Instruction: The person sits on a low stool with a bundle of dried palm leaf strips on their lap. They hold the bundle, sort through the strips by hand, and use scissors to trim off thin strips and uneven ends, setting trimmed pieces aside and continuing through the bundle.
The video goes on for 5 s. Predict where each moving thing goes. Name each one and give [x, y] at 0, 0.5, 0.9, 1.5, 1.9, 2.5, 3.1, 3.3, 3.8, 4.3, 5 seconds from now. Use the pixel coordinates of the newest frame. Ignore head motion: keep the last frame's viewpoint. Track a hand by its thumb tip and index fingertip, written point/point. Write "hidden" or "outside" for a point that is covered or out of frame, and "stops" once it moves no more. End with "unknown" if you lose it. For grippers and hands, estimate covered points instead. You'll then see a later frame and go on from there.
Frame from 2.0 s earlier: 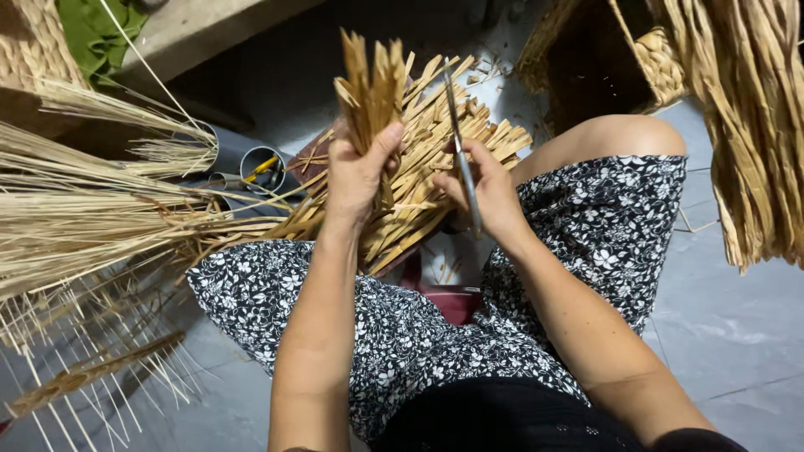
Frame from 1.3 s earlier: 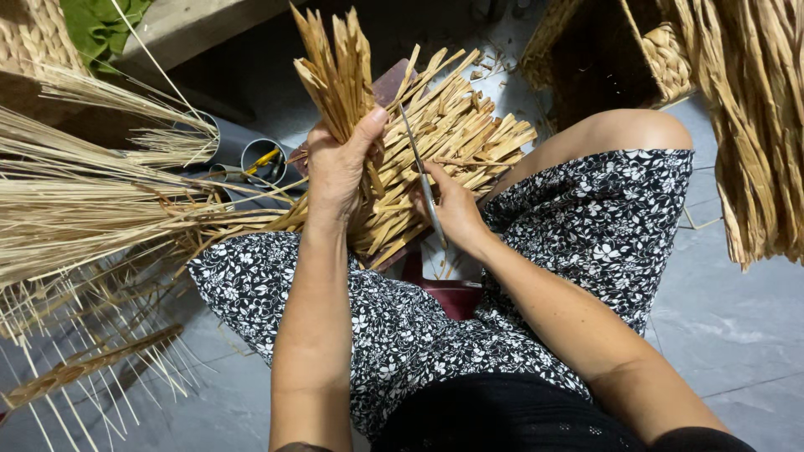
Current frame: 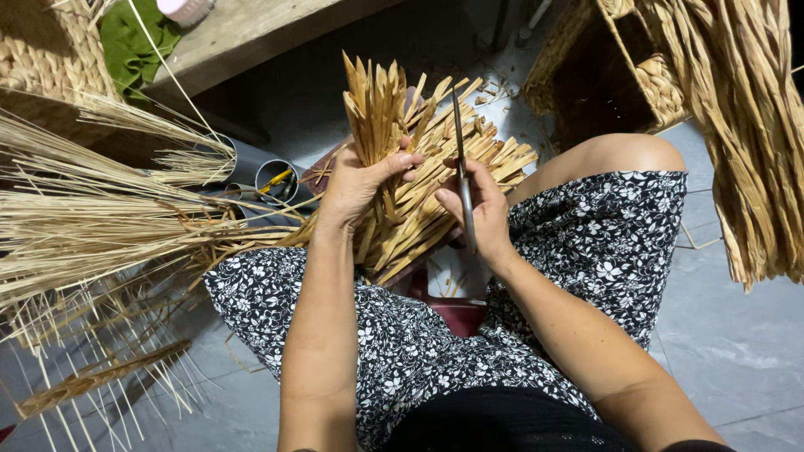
metal scissors: [462, 173] [430, 181] [432, 194] [423, 200] [419, 202] stops
bundle of dried palm strips: [377, 138] [271, 175] [48, 330] outside outside outside [268, 361] [268, 416] [358, 348] [314, 315] [259, 359]
left hand: [408, 154]/[404, 137] [302, 164]/[297, 146] [46, 316]/[57, 292] unknown
right hand: [439, 194]/[451, 166] [437, 207]/[439, 170] [434, 216]/[434, 183] [431, 242]/[432, 200] outside/[212, 347] outside/[315, 421] [339, 366]/[356, 337] [364, 364]/[370, 343] [385, 334]/[381, 318] [418, 247]/[400, 225] [431, 231]/[429, 197]

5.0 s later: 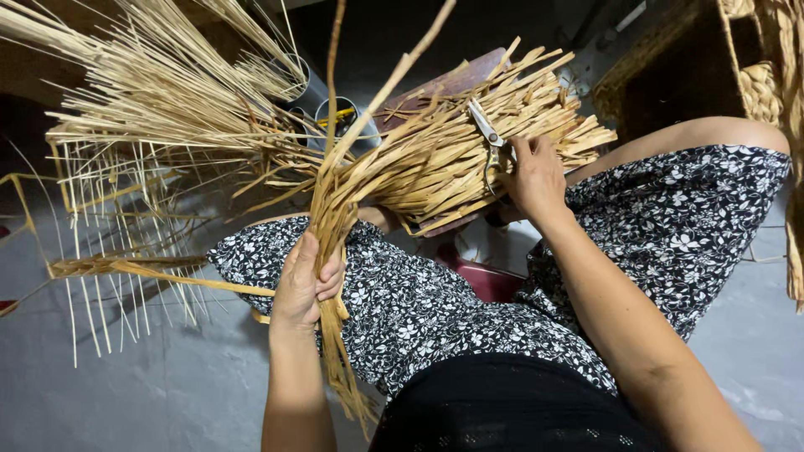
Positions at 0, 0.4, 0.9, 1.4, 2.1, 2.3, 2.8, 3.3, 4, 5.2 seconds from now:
metal scissors: [495, 142] [495, 144] [538, 165] [477, 207] [499, 203] [506, 198] [505, 196] [516, 197] [474, 212] [469, 248]
bundle of dried palm strips: [329, 232] [314, 232] [311, 231] [318, 231] [322, 232] [323, 235] [333, 239] [329, 241] [329, 242] [317, 246]
left hand: [306, 234]/[342, 226] [295, 241]/[331, 232] [293, 242]/[329, 233] [300, 243]/[336, 235] [303, 246]/[341, 240] [303, 250]/[342, 245] [313, 257]/[351, 255] [307, 256]/[346, 251] [309, 258]/[349, 255] [296, 256]/[336, 251]
right hand: [500, 176]/[511, 139] [503, 173]/[511, 138] [527, 198]/[520, 175] [472, 235]/[464, 217] [486, 230]/[482, 209] [500, 222]/[486, 205] [499, 219]/[491, 203] [503, 220]/[496, 208] [470, 233]/[457, 223] [475, 265]/[460, 266]

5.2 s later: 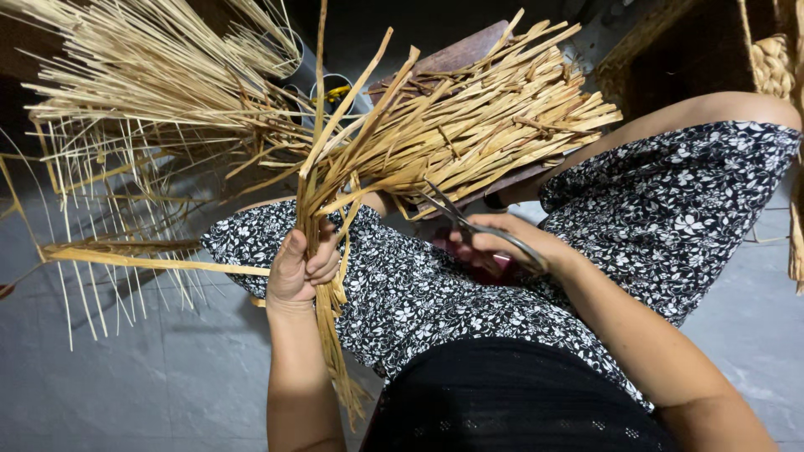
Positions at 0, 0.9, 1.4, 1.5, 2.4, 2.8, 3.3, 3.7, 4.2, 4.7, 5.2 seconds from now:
metal scissors: [467, 226] [501, 166] [527, 139] [525, 138] [510, 141] [515, 164] [498, 155] [522, 152] [528, 154] [562, 154] [525, 228]
bundle of dried palm strips: [312, 223] [316, 216] [328, 222] [334, 221] [353, 233] [353, 238] [355, 240] [353, 237] [354, 235] [347, 233] [345, 234]
left hand: [291, 234]/[331, 229] [294, 233]/[334, 230] [306, 239]/[345, 236] [312, 241]/[349, 240] [332, 251]/[363, 245] [334, 257]/[363, 246] [335, 257]/[364, 246] [332, 255]/[364, 243] [332, 255]/[360, 246] [331, 251]/[357, 245] [330, 252]/[356, 242]
right hand: [473, 243]/[459, 245] [485, 187]/[480, 175] [509, 159]/[503, 144] [508, 160]/[503, 139] [492, 163]/[489, 144] [504, 183]/[499, 179] [484, 176]/[477, 159] [505, 177]/[500, 152] [505, 184]/[507, 154] [538, 176]/[537, 159] [512, 264]/[509, 216]

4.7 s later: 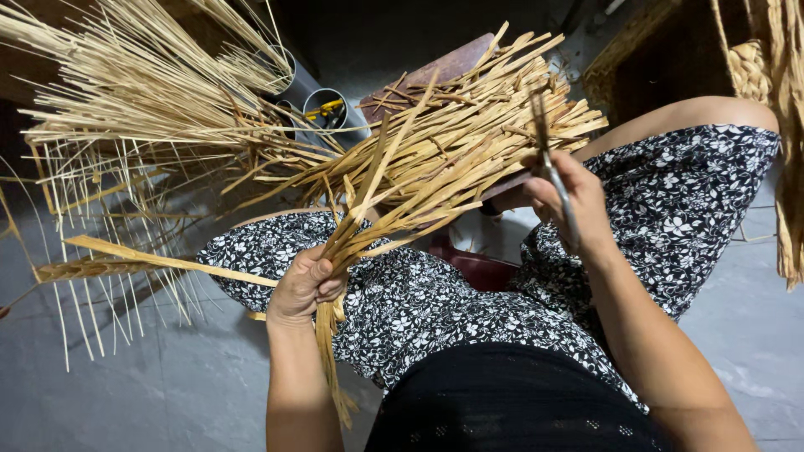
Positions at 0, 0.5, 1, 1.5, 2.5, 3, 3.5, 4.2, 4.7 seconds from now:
metal scissors: [548, 161] [515, 234] [518, 231] [531, 228] [504, 224] [523, 172] [477, 134] [480, 141] [480, 141]
bundle of dried palm strips: [342, 245] [339, 246] [338, 242] [340, 245] [344, 243] [342, 238] [315, 189] [440, 144] [570, 35]
left hand: [325, 263]/[352, 256] [324, 263]/[350, 253] [324, 262]/[349, 249] [325, 263]/[349, 247] [329, 262]/[355, 246] [328, 255]/[354, 245] [316, 211]/[329, 201] outside outside
right hand: [526, 183]/[526, 167] [504, 270]/[500, 223] [504, 262]/[498, 225] [518, 262]/[510, 217] [487, 253]/[481, 217] [505, 193]/[505, 185] [480, 178]/[494, 136] [415, 265]/[413, 248] [491, 191]/[450, 163]

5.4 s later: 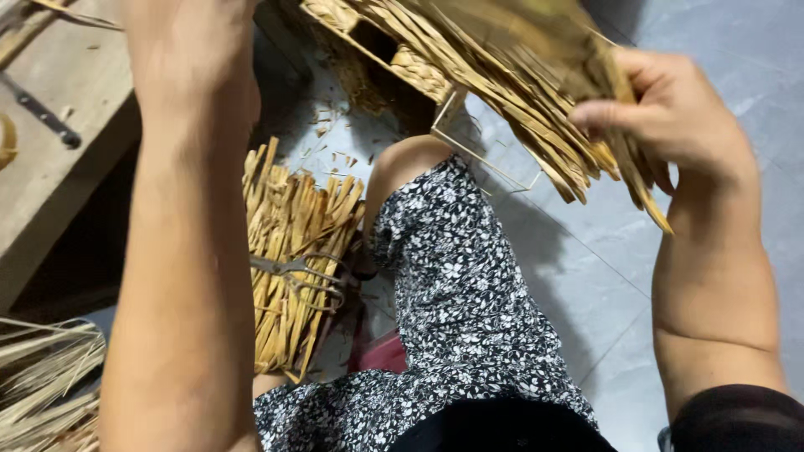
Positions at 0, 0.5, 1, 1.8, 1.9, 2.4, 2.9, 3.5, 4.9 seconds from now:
metal scissors: [295, 267] [295, 267] [295, 267] [284, 260] [288, 260] [278, 257] [309, 182] [300, 198] [277, 270]
bundle of dried palm strips: [540, 38] [523, 55] hidden hidden hidden hidden hidden hidden hidden
single dried palm strip: hidden hidden hidden hidden hidden hidden [244, 272] [262, 278] [235, 313]
left hand: outside [289, 89]/[285, 72] [174, 311]/[174, 295] [258, 310]/[254, 307] [257, 304]/[250, 300] [251, 300]/[244, 300] [241, 325]/[235, 316] [273, 313]/[251, 295] [213, 299]/[221, 295]
right hand: [577, 117]/[577, 99] [537, 91]/[561, 43] [499, 86]/[509, 62] [308, 287]/[274, 263] [308, 287]/[278, 261] [298, 284]/[280, 256] [278, 243]/[279, 202] [261, 269]/[256, 219] [262, 337]/[240, 276]

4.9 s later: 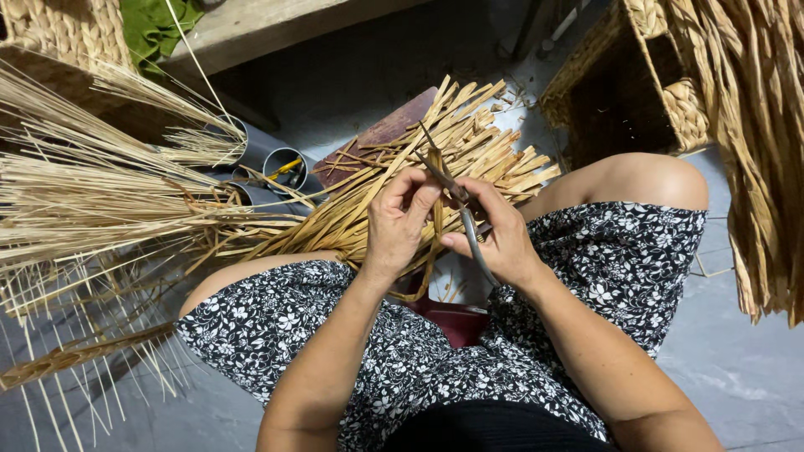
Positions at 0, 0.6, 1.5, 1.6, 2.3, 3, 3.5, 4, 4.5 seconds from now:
metal scissors: [457, 197] [481, 210] [582, 155] [581, 156] [557, 154] [522, 164] [475, 193] [502, 174] [502, 174]
single dried palm strip: [437, 207] [440, 210] [464, 186] [440, 169] [423, 185] [454, 201] [401, 177] [425, 188] [416, 186]
single dried palm strip: hidden hidden hidden hidden [466, 168] [483, 195] [430, 173] [459, 184] [451, 170]
left hand: [437, 185]/[438, 186] [438, 184]/[440, 193] [448, 212]/[430, 199] [434, 195]/[419, 189] [438, 205]/[433, 180] [475, 211]/[471, 190] [432, 173]/[438, 167] [455, 194]/[457, 185] [448, 186]/[446, 173]
right hand: [441, 241]/[458, 182] [456, 221]/[471, 185] [576, 156]/[559, 148] [574, 156]/[558, 149] [513, 177]/[537, 140] [483, 195]/[501, 157] [452, 224]/[472, 173] [471, 201]/[479, 175] [470, 198]/[480, 173]

